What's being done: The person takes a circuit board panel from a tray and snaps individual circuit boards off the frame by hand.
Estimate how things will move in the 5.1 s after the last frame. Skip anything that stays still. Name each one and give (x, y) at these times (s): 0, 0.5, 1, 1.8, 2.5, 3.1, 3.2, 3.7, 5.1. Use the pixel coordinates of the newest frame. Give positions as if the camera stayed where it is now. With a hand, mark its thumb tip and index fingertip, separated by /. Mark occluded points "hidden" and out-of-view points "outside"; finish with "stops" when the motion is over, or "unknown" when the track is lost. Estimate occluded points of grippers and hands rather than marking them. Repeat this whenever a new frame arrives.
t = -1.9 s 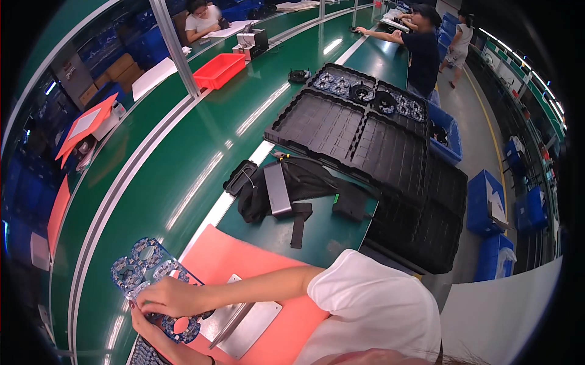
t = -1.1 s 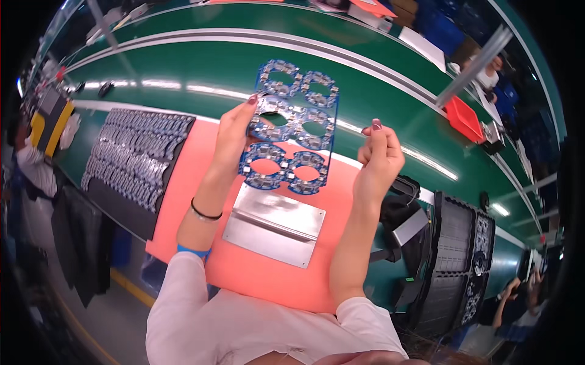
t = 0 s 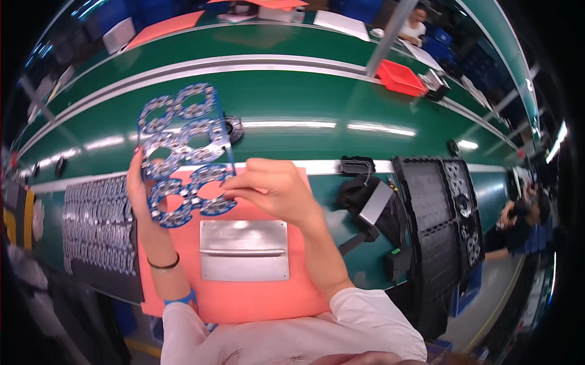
blue circuit board panel: (183, 153) (186, 143) (185, 143) (181, 140) (190, 141) (190, 144) (191, 144) (194, 145) (195, 146)
left hand: (144, 148)/(160, 137) (139, 142)/(154, 135) (142, 138)/(156, 133) (138, 138)/(152, 133) (146, 134)/(158, 129) (157, 136)/(173, 138) (157, 136)/(173, 140) (154, 137)/(171, 136) (165, 130)/(175, 147)
right hand: (234, 191)/(231, 181) (274, 131)/(272, 140) (220, 165)/(217, 168) (215, 178)/(213, 177) (273, 128)/(265, 137) (216, 182)/(214, 175) (216, 180)/(216, 174) (278, 129)/(270, 133) (232, 172)/(225, 172)

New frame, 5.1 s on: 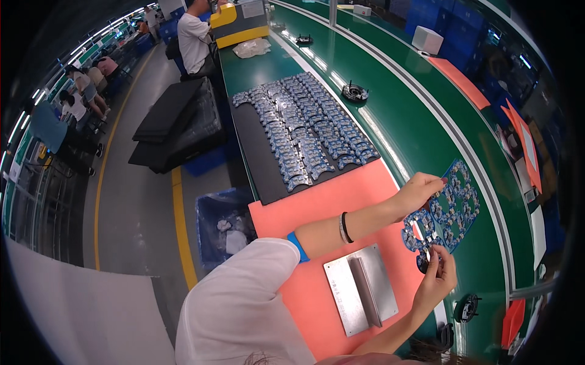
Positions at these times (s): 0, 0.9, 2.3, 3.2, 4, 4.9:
blue circuit board panel: (445, 215) (444, 223) (425, 195) (448, 217) (449, 225) (446, 228)
left hand: (445, 180)/(437, 197) (443, 186)/(445, 197) (422, 157)/(424, 164) (441, 180)/(442, 197) (447, 188)/(448, 203) (447, 199)/(441, 214)
right hand: (436, 254)/(435, 249) (454, 259)/(450, 257) (474, 272)/(470, 267) (432, 259)/(443, 253) (454, 265)/(453, 264) (426, 246)/(428, 243)

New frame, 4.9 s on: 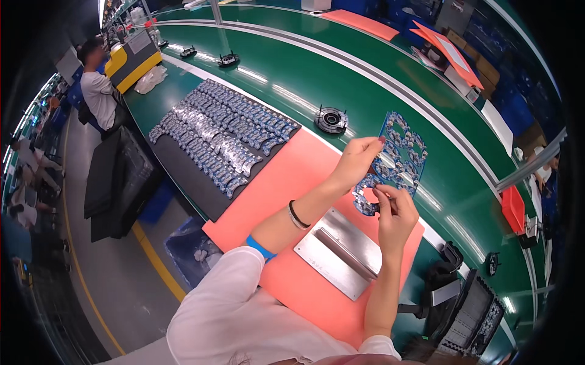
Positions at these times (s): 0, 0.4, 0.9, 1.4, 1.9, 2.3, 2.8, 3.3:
blue circuit board panel: (395, 166) (396, 169) (386, 162) (370, 157) (392, 168) (396, 174) (391, 168) (392, 162)
left hand: (383, 139)/(384, 155) (380, 140)/(382, 150) (358, 126)/(363, 132) (353, 125)/(357, 126) (380, 138)/(387, 148) (385, 145)/(388, 160) (380, 136)/(383, 153) (379, 138)/(376, 158)
right hand: (383, 192)/(383, 188) (434, 194)/(430, 194) (360, 198)/(366, 189) (422, 192)/(416, 190) (420, 190)/(413, 188) (372, 196)/(372, 190) (434, 191)/(429, 191) (366, 197)/(370, 194)

